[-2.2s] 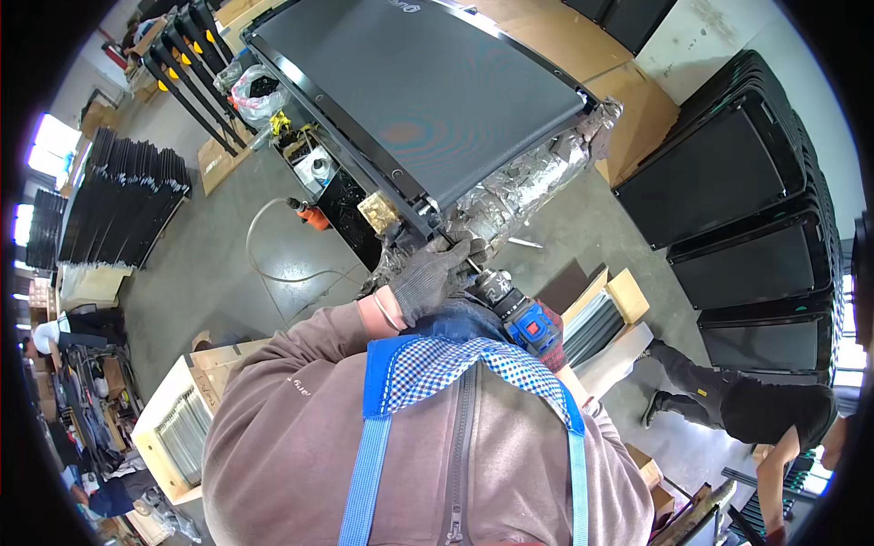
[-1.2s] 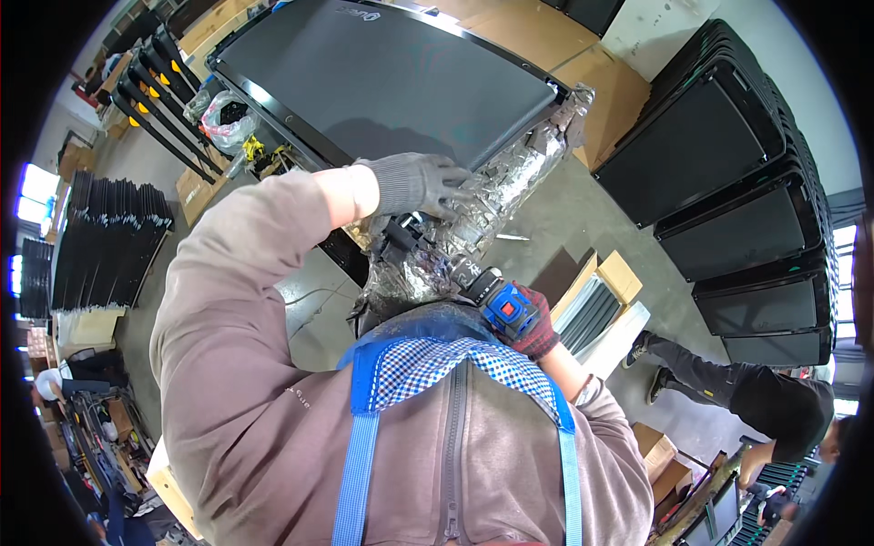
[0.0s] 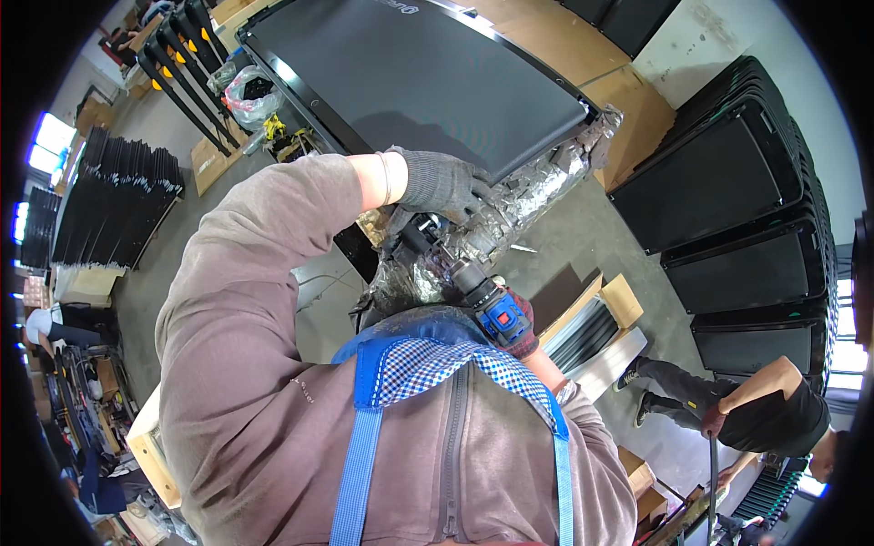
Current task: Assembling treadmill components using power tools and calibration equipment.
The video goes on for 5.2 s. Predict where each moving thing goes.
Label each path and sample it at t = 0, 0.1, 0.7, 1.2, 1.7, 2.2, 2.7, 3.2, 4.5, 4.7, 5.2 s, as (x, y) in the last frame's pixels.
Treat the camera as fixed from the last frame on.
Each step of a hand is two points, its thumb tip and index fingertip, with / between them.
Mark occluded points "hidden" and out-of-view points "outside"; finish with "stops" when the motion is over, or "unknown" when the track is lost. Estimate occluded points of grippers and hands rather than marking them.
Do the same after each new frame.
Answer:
blue cordless drill: (494, 308) (493, 309) (521, 289) (615, 193) (614, 176) (613, 176) (611, 179) (592, 217) (384, 241) (418, 246) hidden
left hand: (449, 207)/(459, 213) (449, 209)/(461, 215) (401, 239)/(470, 183) (462, 235)/(440, 192) (454, 224)/(435, 193) (454, 224)/(428, 195) (458, 222)/(424, 198) (461, 216)/(433, 191) (297, 453)/(306, 438) (271, 435)/(280, 425) (243, 381)/(247, 375)
right hand: (475, 314)/(480, 291) (475, 315)/(480, 292) (521, 298)/(524, 267) (600, 204)/(602, 189) (602, 191)/(602, 177) (598, 197)/(595, 181) (601, 193)/(599, 183) (584, 237)/(585, 227) (366, 230)/(371, 232) (404, 234)/(402, 231) (406, 218)/(411, 217)

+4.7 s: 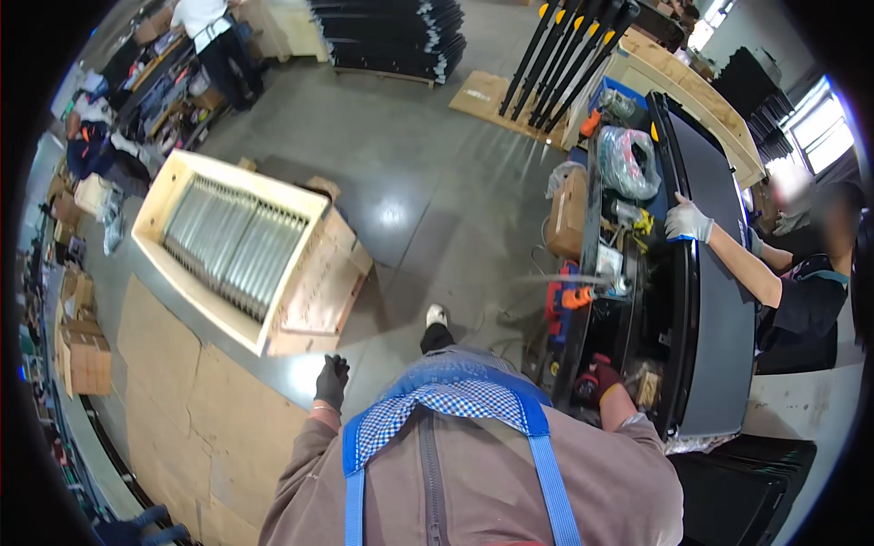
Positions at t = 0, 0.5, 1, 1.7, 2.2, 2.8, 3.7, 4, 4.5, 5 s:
black treadmill base frame with yellow trim: (529, 52) (529, 52) (529, 52) (529, 52) (541, 13) (517, 1) (452, 29) (436, 34) (419, 5) (406, 3)
left hand: (325, 355)/(340, 355) (335, 276)/(346, 277) (357, 183)/(354, 187) (364, 124)/(361, 131) (404, 77)/(410, 77) outside outside outside (386, 13)/(366, 2) (320, 35)/(307, 43)
right hand: (593, 364)/(592, 360) (602, 356)/(601, 356) (566, 153)/(567, 147) (506, 70)/(507, 71) (559, 2)/(564, 6) outside/(519, 0) (465, 70)/(448, 76) (456, 62)/(440, 70) (466, 34)/(451, 37) outside

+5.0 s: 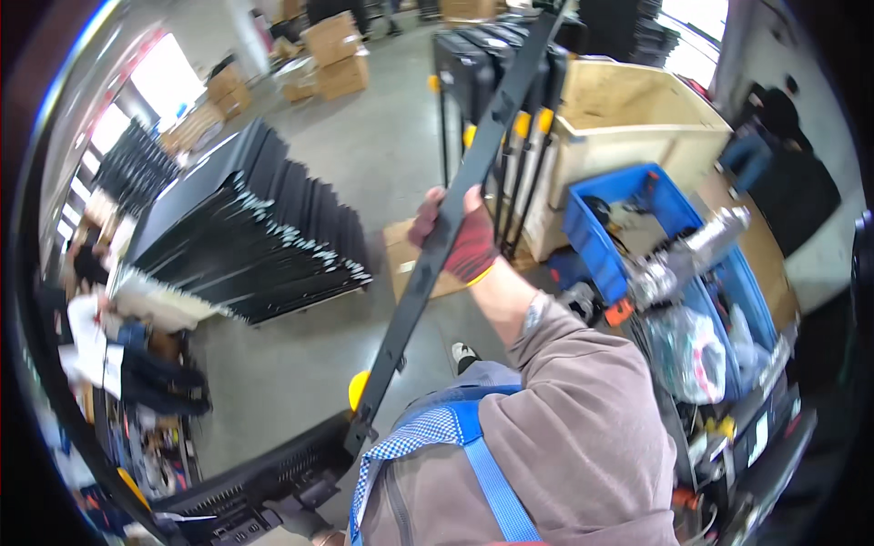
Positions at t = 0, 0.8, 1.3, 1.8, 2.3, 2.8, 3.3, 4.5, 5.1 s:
black treadmill base frame with yellow trim: (287, 341) (619, 317) (710, 350) (744, 330) (723, 357) (725, 363) (734, 355) (727, 331) (727, 331)
perforated white and black pad sheet: (756, 438) (756, 438) (756, 438) (756, 438) (756, 438) (756, 438) (756, 438) (766, 424) (757, 351)
left hand: (256, 480)/(247, 477) (341, 226)/(337, 218) (571, 131)/(560, 127) (665, 142)/(653, 144) (675, 171)/(661, 170) (688, 189)/(679, 183) (679, 204)/(676, 187) (640, 270)/(632, 252) (743, 364)/(746, 352)
right hand: (481, 184)/(439, 198) (741, 409)/(737, 406) (748, 469)/(747, 465) (742, 475)/(740, 471) (747, 474)/(742, 472) (750, 473)/(742, 475) (762, 471)/(769, 490) (765, 434)/(764, 431) (771, 377)/(764, 361)

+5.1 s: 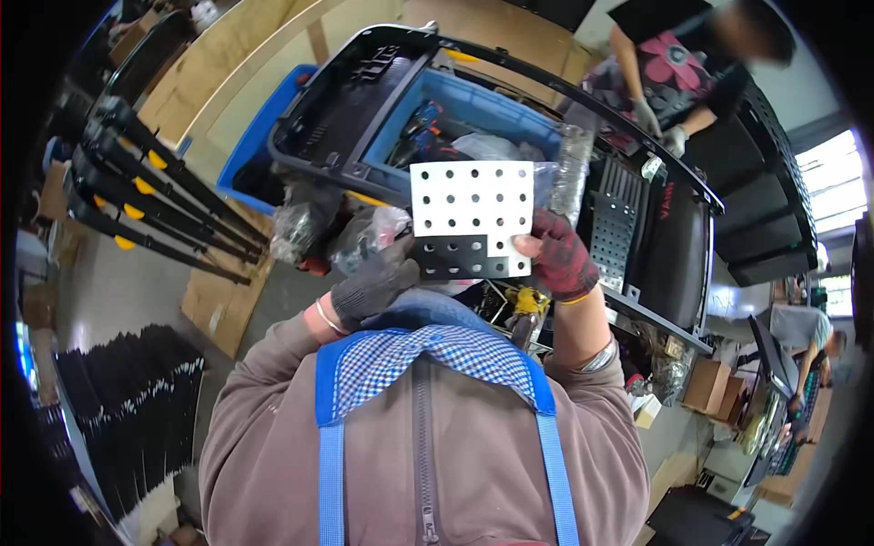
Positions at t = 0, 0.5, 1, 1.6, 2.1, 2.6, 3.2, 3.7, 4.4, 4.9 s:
perforated white and black pad sheet: (471, 218) (385, 226) (319, 236) (268, 269) (273, 259) (287, 247) (374, 250) (416, 266) (436, 277) (515, 257)
left hand: (434, 270)/(446, 237) (381, 264)/(395, 259) (315, 261)/(339, 253) (262, 292)/(276, 286) (260, 281)/(279, 276) (275, 268)/(302, 267) (372, 299)/(377, 271) (406, 304)/(417, 289) (435, 321)/(440, 302) (500, 308)/(495, 295)
right hand: (521, 244)/(500, 219) (414, 251)/(407, 229) (351, 269)/(345, 264) (372, 164)/(373, 163) (375, 169)/(383, 173) (309, 256)/(301, 245) (400, 270)/(399, 268) (516, 226)/(514, 222) (519, 228)/(526, 228) (509, 295)/(513, 284)

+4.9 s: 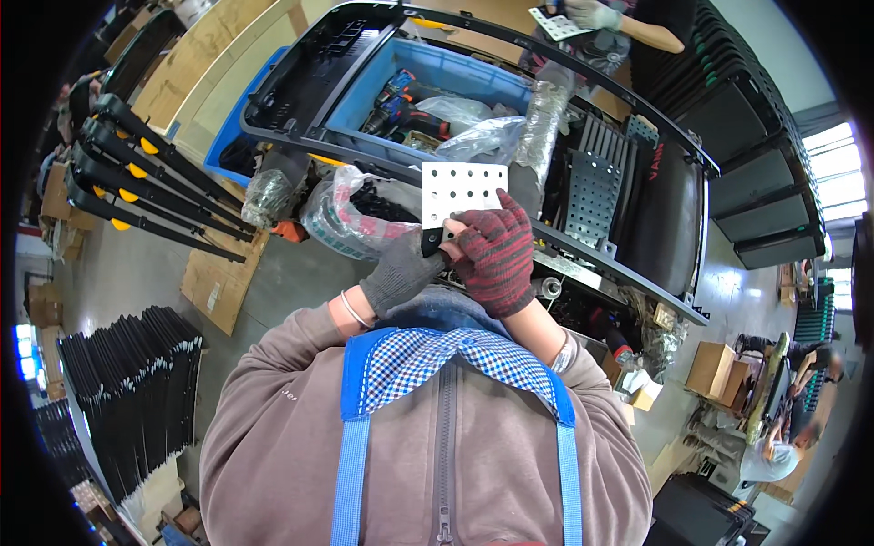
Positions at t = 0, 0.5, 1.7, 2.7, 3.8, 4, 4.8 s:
perforated white and black pad sheet: (463, 203) (518, 208) (491, 208) (509, 210) (480, 199) (485, 201) (506, 208)
left hand: (452, 260)/(449, 247) (498, 249)/(496, 232) (487, 253)/(486, 228) (496, 266)/(506, 248) (471, 234)/(476, 221) unknown
right hand: (456, 243)/(456, 229) (514, 263)/(525, 257) (604, 245)/(607, 239) (548, 276)/(561, 275) (686, 296)/(686, 294) (685, 297)/(685, 294) (656, 271)/(666, 257)

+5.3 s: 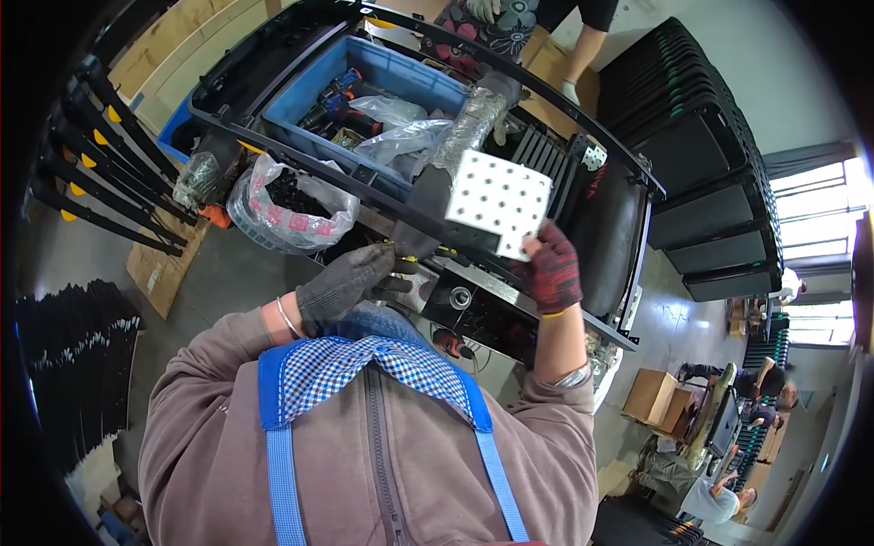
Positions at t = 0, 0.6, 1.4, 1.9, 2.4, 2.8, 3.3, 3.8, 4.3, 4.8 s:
perforated white and black pad sheet: (497, 205) (497, 230) hidden hidden hidden hidden hidden hidden hidden hidden
left hand: (393, 259)/(409, 257) (269, 308)/(287, 297) (165, 457)/(168, 442) (129, 472)/(132, 461) (127, 475)/(130, 467) (96, 459)/(101, 452) unknown
right hand: (529, 239)/(524, 218) (516, 247)/(519, 228) (178, 371)/(170, 366) (78, 343)/(77, 336) unknown

